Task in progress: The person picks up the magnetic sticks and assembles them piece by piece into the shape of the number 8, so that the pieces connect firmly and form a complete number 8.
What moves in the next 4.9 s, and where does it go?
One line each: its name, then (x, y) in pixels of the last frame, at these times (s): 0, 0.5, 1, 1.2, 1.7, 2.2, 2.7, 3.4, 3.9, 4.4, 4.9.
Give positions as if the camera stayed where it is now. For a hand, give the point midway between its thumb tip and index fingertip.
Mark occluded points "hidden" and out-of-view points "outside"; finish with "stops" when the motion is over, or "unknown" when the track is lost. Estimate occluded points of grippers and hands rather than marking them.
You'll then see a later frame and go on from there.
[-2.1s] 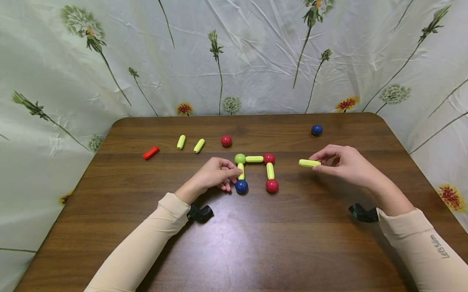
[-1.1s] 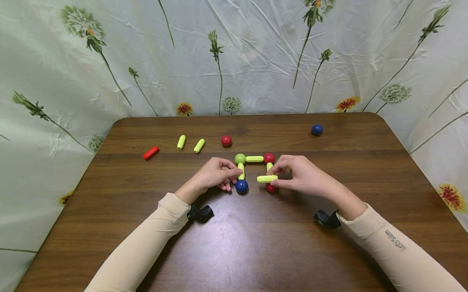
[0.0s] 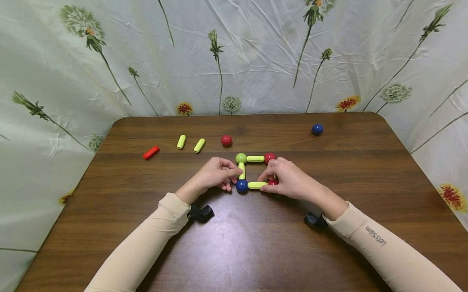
left hand: (239, 174) (239, 174) (239, 174) (238, 174) (238, 175) (238, 175) (236, 175) (192, 140) (193, 139) (194, 143) (196, 144)
right hand: (259, 189) (260, 189) (261, 189) (264, 182) (273, 163) (267, 161) stops

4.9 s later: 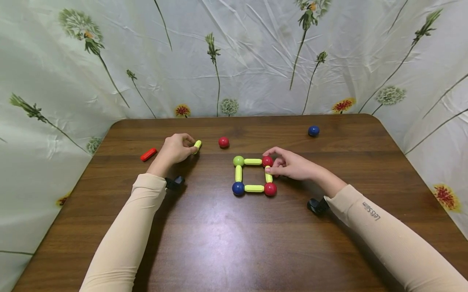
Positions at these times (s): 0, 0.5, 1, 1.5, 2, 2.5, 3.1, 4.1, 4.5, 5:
yellow magnetic stick: (197, 147) (197, 147) (196, 147) (200, 153) (212, 173) (221, 197) (232, 206) (237, 206) stops
left hand: (193, 146) (194, 146) (193, 147) (197, 154) (209, 174) (217, 200) (228, 210) (232, 208) (232, 208) (230, 197)

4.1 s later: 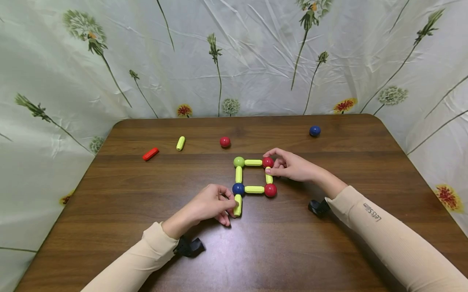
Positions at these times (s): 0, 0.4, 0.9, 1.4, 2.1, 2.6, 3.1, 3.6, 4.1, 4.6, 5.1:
blue magnetic ball: (314, 131) (314, 131) (314, 131) (314, 131) (314, 131) (314, 131) (314, 131) (314, 131) (315, 131) (316, 135) (314, 140)
left hand: (233, 207) (234, 207) (231, 196) (234, 187) stops
right hand: (264, 165) (264, 165) (264, 165) (264, 165) (264, 164) (264, 164) (280, 146) (314, 126) (314, 128) (313, 133) (311, 138)

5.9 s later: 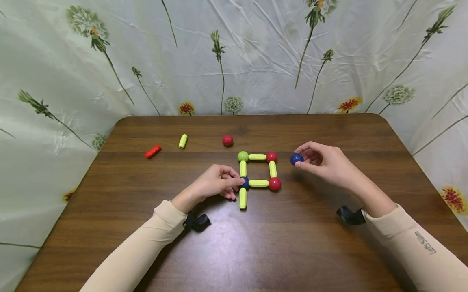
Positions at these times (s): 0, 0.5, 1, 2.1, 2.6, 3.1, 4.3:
blue magnetic ball: (297, 160) (280, 182) (258, 210) (244, 214) stops
left hand: (240, 183) (240, 182) (241, 182) (240, 182) (240, 182) (233, 173) (183, 139)
right hand: (295, 160) (278, 185) (257, 213) (242, 217) (244, 214) (277, 168) (273, 156)

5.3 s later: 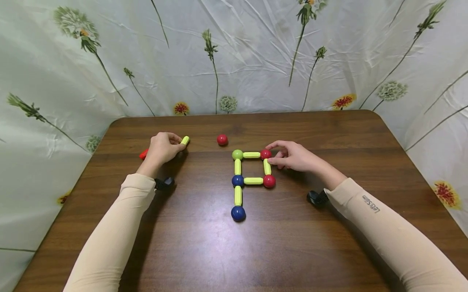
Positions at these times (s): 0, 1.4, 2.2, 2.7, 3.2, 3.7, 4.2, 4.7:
yellow magnetic stick: (184, 143) (240, 181) (256, 207) (256, 211) (255, 214) stops
left hand: (180, 144) (237, 185) (252, 211) (252, 215) (252, 217) (249, 206) (236, 183) (239, 181)

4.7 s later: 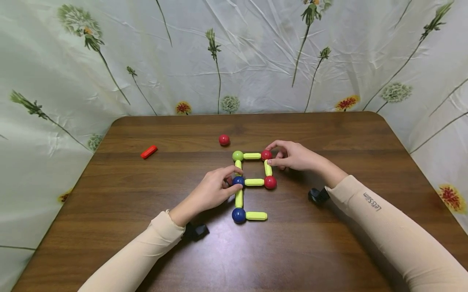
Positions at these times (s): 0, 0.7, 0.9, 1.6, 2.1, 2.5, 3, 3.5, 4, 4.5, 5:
red magnetic ball: (224, 140) (224, 140) (224, 140) (224, 140) (224, 140) (226, 141) (242, 136) (258, 148) (271, 172) (275, 198) (275, 214)
right hand: (266, 158) (252, 138) (242, 135) (222, 136) (218, 138) (221, 140) (237, 138) (254, 151) (269, 174) (272, 202) (271, 218)

